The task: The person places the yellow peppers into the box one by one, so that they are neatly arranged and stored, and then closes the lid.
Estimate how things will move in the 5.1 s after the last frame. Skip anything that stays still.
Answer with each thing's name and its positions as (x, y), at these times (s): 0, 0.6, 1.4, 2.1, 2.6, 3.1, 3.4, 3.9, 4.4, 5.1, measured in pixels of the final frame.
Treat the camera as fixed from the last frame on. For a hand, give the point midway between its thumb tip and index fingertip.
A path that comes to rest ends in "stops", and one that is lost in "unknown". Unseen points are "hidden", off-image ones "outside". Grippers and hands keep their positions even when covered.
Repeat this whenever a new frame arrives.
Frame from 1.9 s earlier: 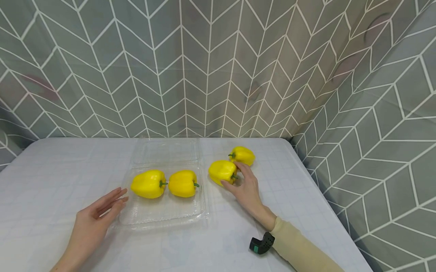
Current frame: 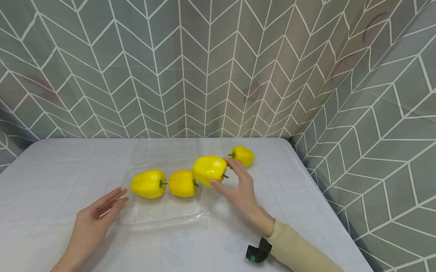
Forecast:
yellow bell pepper: (210, 171) (195, 177) (178, 186) (169, 190) (163, 194) (156, 198) (152, 200) (147, 204) stops
right hand: (215, 171) (200, 178) (183, 187) (175, 191) (169, 195) (163, 199) (159, 201) (154, 202) (151, 202) (149, 203)

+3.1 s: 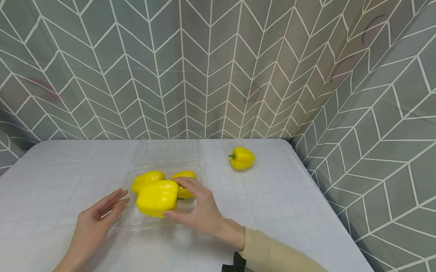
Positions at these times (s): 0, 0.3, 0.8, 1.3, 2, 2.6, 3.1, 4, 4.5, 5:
yellow bell pepper: (157, 199) (153, 201) (148, 204) (147, 205) (147, 206) stops
right hand: (164, 200) (160, 201) (155, 202) (152, 202) (150, 203) (151, 206) (151, 205) (152, 204) (161, 198) (182, 185)

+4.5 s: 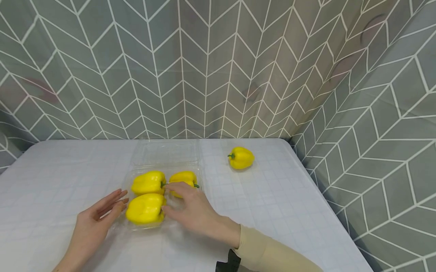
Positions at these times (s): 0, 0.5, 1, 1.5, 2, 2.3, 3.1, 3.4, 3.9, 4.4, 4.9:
yellow bell pepper: (241, 158) (241, 158) (241, 158) (241, 158) (241, 158) (239, 158) (238, 157) (238, 158) (239, 158) (236, 157) (230, 158)
right hand: (161, 198) (182, 185) (201, 173) (216, 165) (226, 159) (232, 158) (235, 159) (236, 159) (238, 159) (235, 158) (230, 159)

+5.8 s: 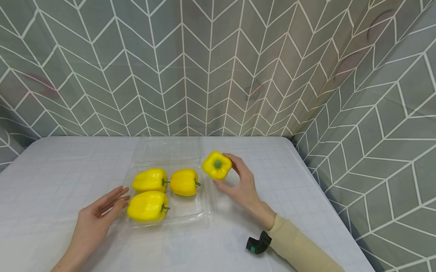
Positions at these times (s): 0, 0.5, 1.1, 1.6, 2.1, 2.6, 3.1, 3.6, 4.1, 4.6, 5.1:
yellow bell pepper: (217, 165) (210, 172) (196, 188) (190, 197) (186, 199) (184, 200) (178, 201) (180, 201) (181, 198) (182, 197) (185, 199)
right hand: (217, 168) (211, 175) (199, 192) (193, 199) (194, 199) (193, 197) (192, 200) stops

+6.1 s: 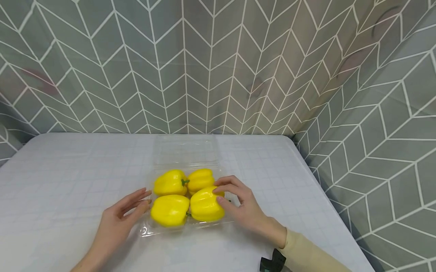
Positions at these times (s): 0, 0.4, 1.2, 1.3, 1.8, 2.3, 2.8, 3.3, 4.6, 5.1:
left hand: (144, 196) (146, 183) (148, 168) (147, 168) (147, 168) (147, 168) (148, 168) (147, 171) (138, 192) (138, 198)
right hand: (214, 198) (220, 181) (224, 165) (223, 165) (224, 163) (223, 163) (222, 165) (223, 167) (231, 192) (232, 199)

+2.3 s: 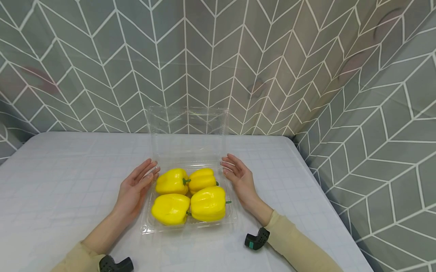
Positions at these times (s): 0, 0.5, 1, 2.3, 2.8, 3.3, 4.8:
left hand: (148, 167) (148, 168) (148, 171) (138, 192) (138, 198) (140, 199) (144, 204)
right hand: (224, 163) (223, 165) (223, 167) (231, 192) (232, 200) (232, 203) (235, 206)

